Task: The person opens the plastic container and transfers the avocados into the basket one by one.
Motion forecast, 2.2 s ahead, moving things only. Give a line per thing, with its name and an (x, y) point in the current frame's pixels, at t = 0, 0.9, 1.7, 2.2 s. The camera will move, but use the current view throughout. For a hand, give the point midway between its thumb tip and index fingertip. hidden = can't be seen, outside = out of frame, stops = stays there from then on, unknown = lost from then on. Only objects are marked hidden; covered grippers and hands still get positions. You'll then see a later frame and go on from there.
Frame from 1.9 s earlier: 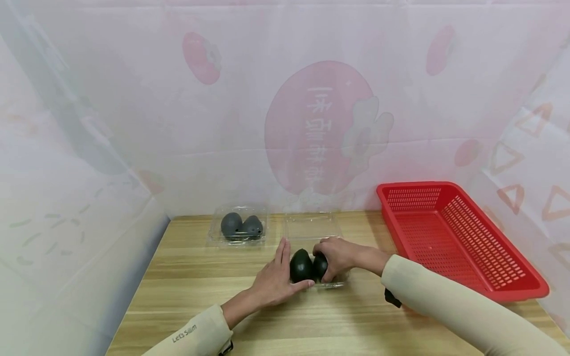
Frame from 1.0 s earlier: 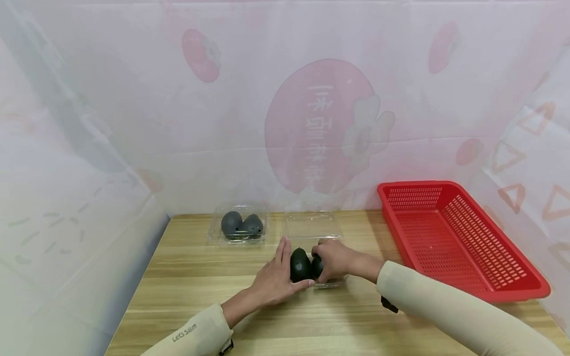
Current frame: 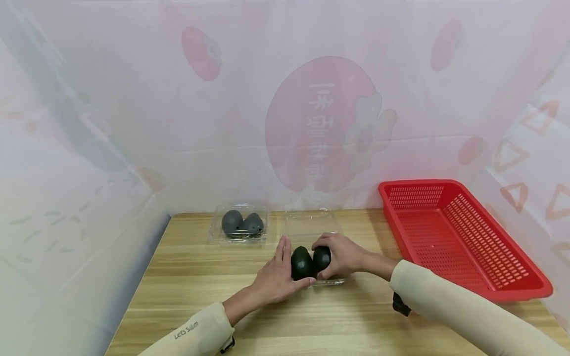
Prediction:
dark green avocado: (322, 258) (327, 247) (342, 230) (353, 221)
right hand: (307, 262) (309, 252) (322, 234) (334, 225)

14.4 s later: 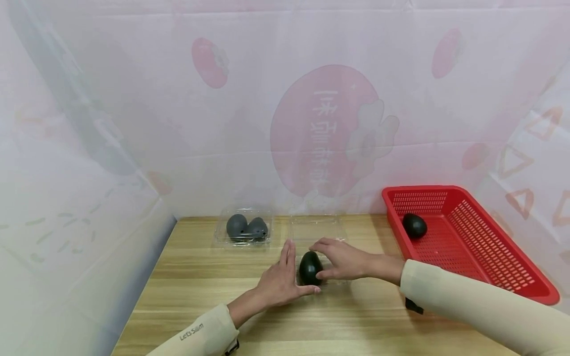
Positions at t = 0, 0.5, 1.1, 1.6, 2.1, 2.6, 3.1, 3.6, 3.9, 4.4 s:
dark green avocado: (310, 269) (310, 269) (310, 270) (317, 269) (322, 268) (324, 268) (324, 268) (326, 264) (327, 261) (331, 259)
right hand: (306, 261) (301, 263) (298, 267) (305, 267) (309, 269) (311, 271) (311, 272) (312, 269) (311, 266) (315, 264)

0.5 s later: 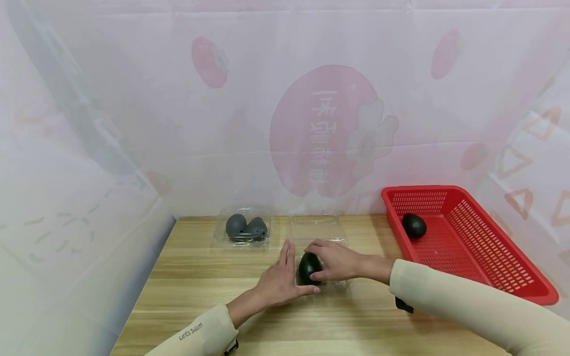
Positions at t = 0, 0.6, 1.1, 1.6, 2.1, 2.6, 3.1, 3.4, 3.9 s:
dark green avocado: (310, 269) (310, 269) (317, 269) (322, 268) (323, 268) (324, 268) (326, 264) (326, 260) (330, 259)
right hand: (300, 262) (297, 267) (305, 267) (309, 269) (311, 270) (311, 272) (312, 269) (311, 265) (315, 264)

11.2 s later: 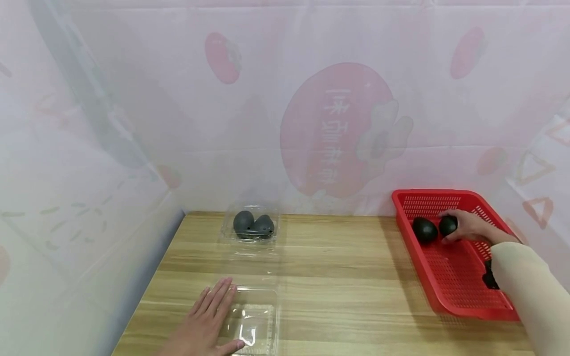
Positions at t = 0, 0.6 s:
clear plastic clamshell container: (250, 302) (239, 299)
left hand: (234, 311) (217, 308)

